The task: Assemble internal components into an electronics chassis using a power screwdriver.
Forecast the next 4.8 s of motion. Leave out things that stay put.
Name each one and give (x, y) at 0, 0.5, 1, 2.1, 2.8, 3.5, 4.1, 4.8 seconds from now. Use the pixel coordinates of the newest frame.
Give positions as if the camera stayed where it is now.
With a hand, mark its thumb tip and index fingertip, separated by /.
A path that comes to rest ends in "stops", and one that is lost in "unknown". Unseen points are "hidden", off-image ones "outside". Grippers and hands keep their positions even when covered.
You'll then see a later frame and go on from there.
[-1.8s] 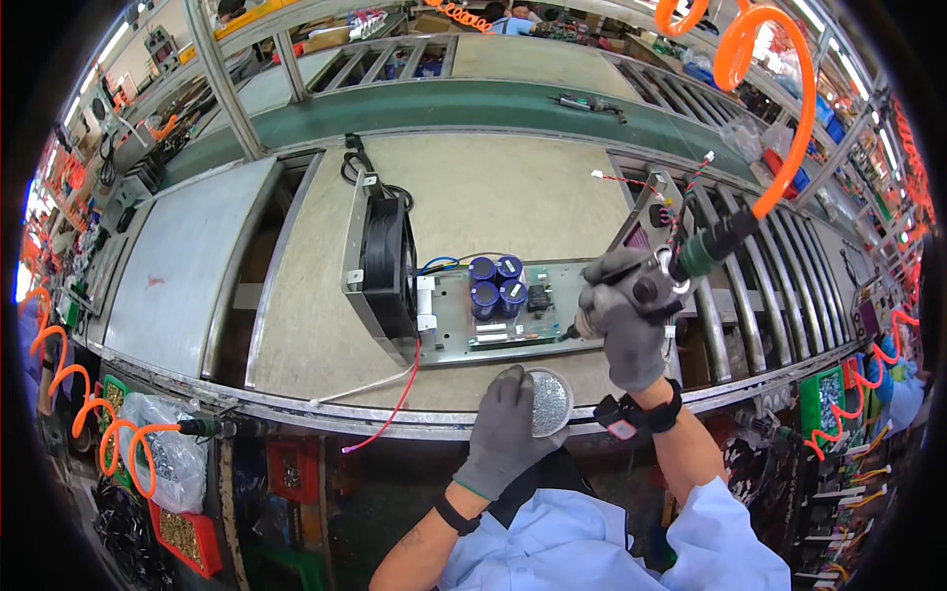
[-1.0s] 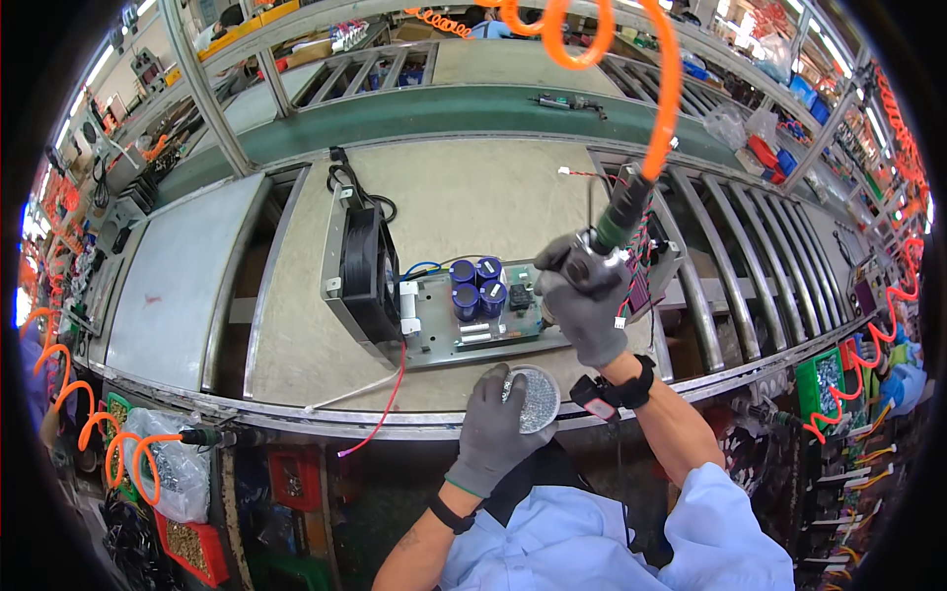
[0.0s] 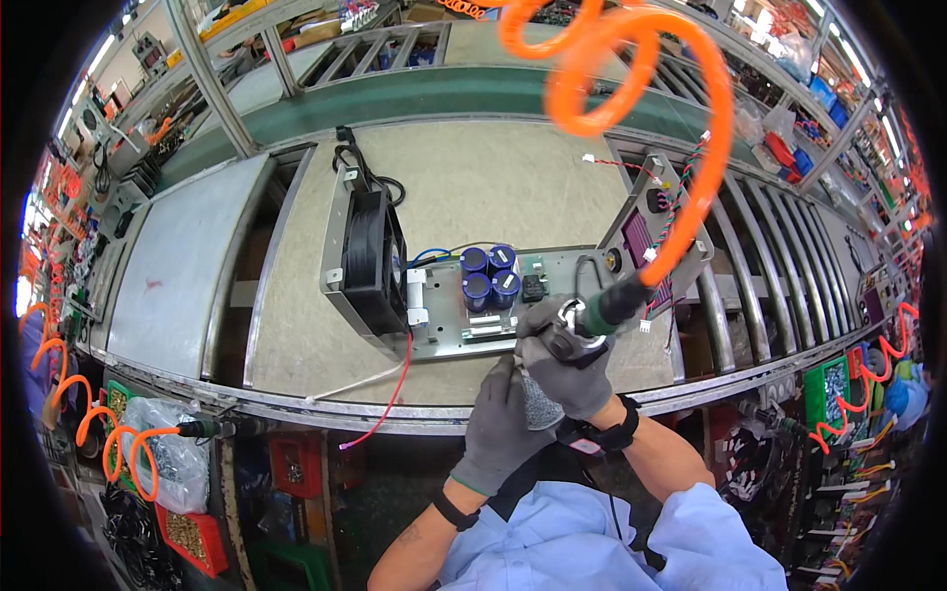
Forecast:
pneumatic screwdriver: (571, 331) (506, 262) (471, 257) (596, 321) (633, 218) (576, 171) (594, 328) (602, 225)
round dish of screws: (539, 400) (534, 382) hidden (540, 394) stops
right hand: (528, 349)/(530, 319) (462, 284)/(461, 259) (432, 276)/(441, 262) (538, 336)/(540, 307) (577, 221)/(587, 212) (538, 180)/(550, 175) (537, 342)/(545, 313) (529, 243)/(539, 214)

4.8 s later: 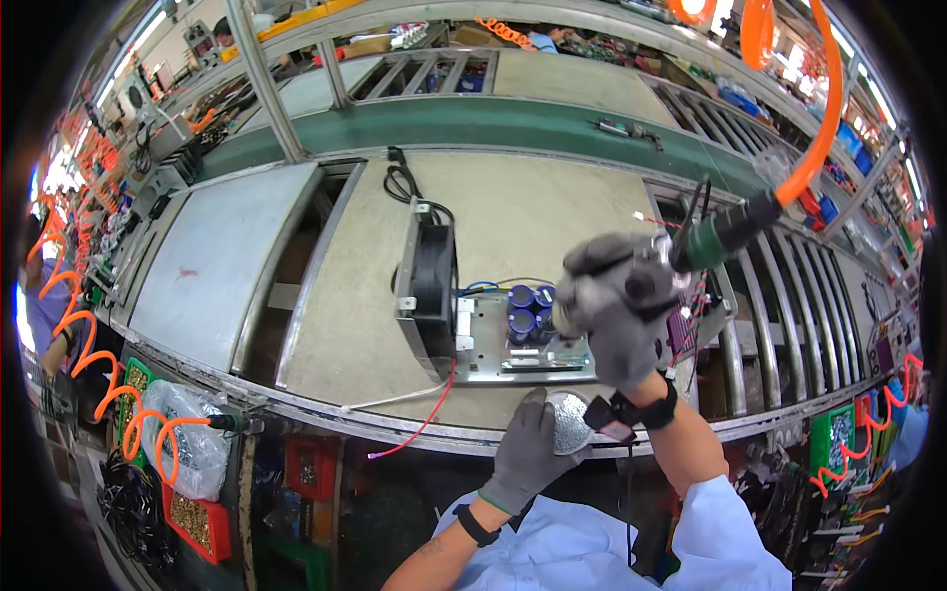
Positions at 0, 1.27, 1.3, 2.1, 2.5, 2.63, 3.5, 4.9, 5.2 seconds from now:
pneumatic screwdriver: (645, 281) (506, 77) (516, 72) (605, 75) (598, 65) stops
round dish of screws: (565, 423) (569, 425) (569, 425) (571, 431) (553, 433) (513, 467) (212, 567) stops
yellow ground wire: (512, 279) (512, 279) (512, 279) (512, 279) (512, 279) (512, 279) (512, 279) (512, 279) (493, 290)
left hand: (583, 449)/(554, 402) (585, 450)/(563, 399) (584, 452)/(563, 399) (582, 466)/(557, 405) (570, 453)/(543, 402) (529, 476)/(489, 435) (223, 552)/(207, 559) (483, 410)/(473, 384) (498, 394)/(494, 371)
right hand: (580, 291)/(591, 265) (488, 46)/(492, 52) (493, 40)/(498, 46) (589, 79)/(600, 89) (457, 184)/(460, 176) (466, 430)/(470, 399) (597, 385)/(605, 381) (531, 276)/(533, 266) (515, 283)/(515, 284)

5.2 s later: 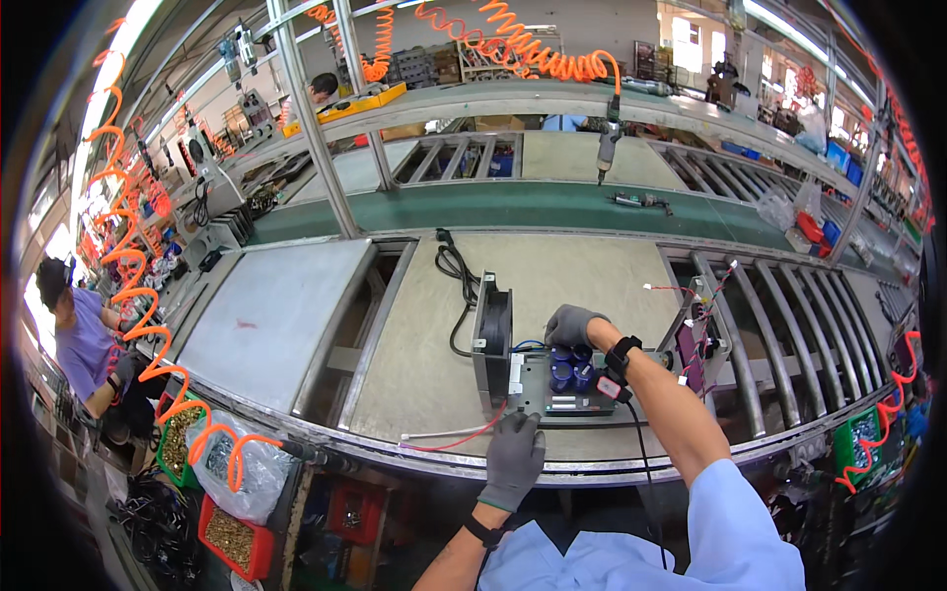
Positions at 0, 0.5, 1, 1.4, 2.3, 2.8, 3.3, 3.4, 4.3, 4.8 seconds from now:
yellow ground wire: (533, 349) (560, 357) (554, 386) (550, 395) (563, 397) (573, 397) (571, 399) (570, 400) (548, 354) (545, 353)
left hand: (540, 433)/(536, 414) (535, 431)/(534, 415) (531, 431)/(530, 416) (527, 428)/(528, 417) (558, 411)/(560, 390) (552, 406)/(554, 385) (553, 409)/(555, 387) (553, 410)/(555, 388) (553, 414)/(550, 397) (557, 419)/(553, 401)
right hand: (551, 342)/(551, 344) (550, 348)/(561, 354) (546, 414)/(539, 424) (567, 427)/(557, 440) (591, 413)/(589, 409) (587, 410)/(579, 396) (591, 413)/(589, 404) (592, 413)/(587, 406) (544, 337)/(542, 331) (533, 333)/(533, 333)

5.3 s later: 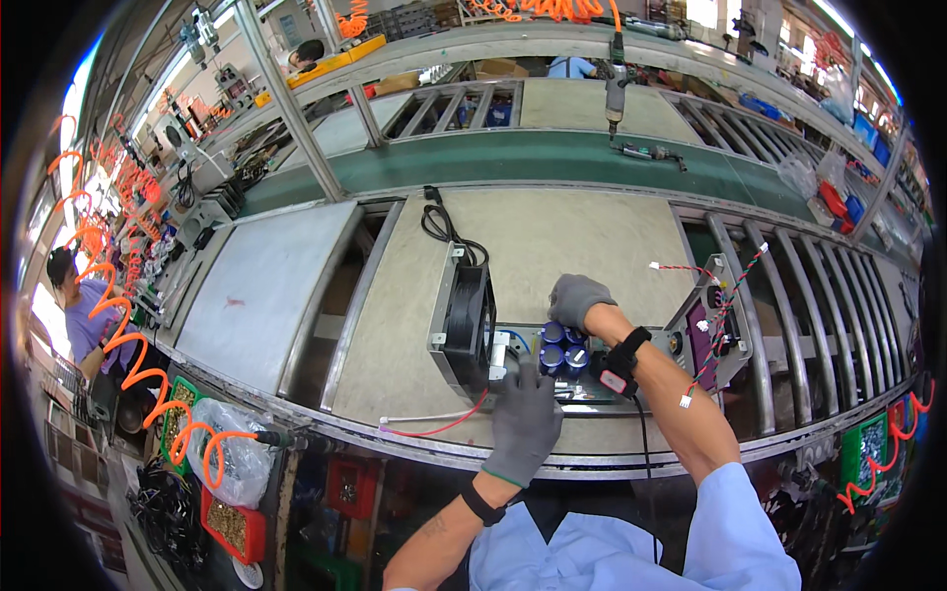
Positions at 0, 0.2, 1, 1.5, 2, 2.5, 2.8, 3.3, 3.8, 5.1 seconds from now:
white flat cable: (426, 418) (426, 418) (426, 418) (497, 429) (537, 444) (568, 367) (550, 362) (556, 388) (533, 433) (550, 356)
red wire: (445, 427) (445, 427) (445, 427) (489, 426) (512, 447) (537, 427) (536, 427) (538, 427) (536, 423) (566, 436)
left hand: (549, 402)/(544, 386) (548, 398)/(543, 380) (531, 436)/(519, 407) (491, 466)/(487, 460) (529, 447)/(536, 453) (555, 422)/(556, 422) (554, 427)/(554, 419) (558, 427)/(556, 421) (557, 425)/(557, 417) (528, 384)/(509, 348)
right hand: (558, 310)/(561, 306) (557, 311)/(560, 307) (579, 307)/(586, 283) (507, 459)/(511, 452) (567, 493)/(572, 496) (602, 409)/(602, 400) (590, 388)/(585, 377) (591, 392)/(584, 379) (592, 413)/(583, 384) (566, 385)/(575, 386)

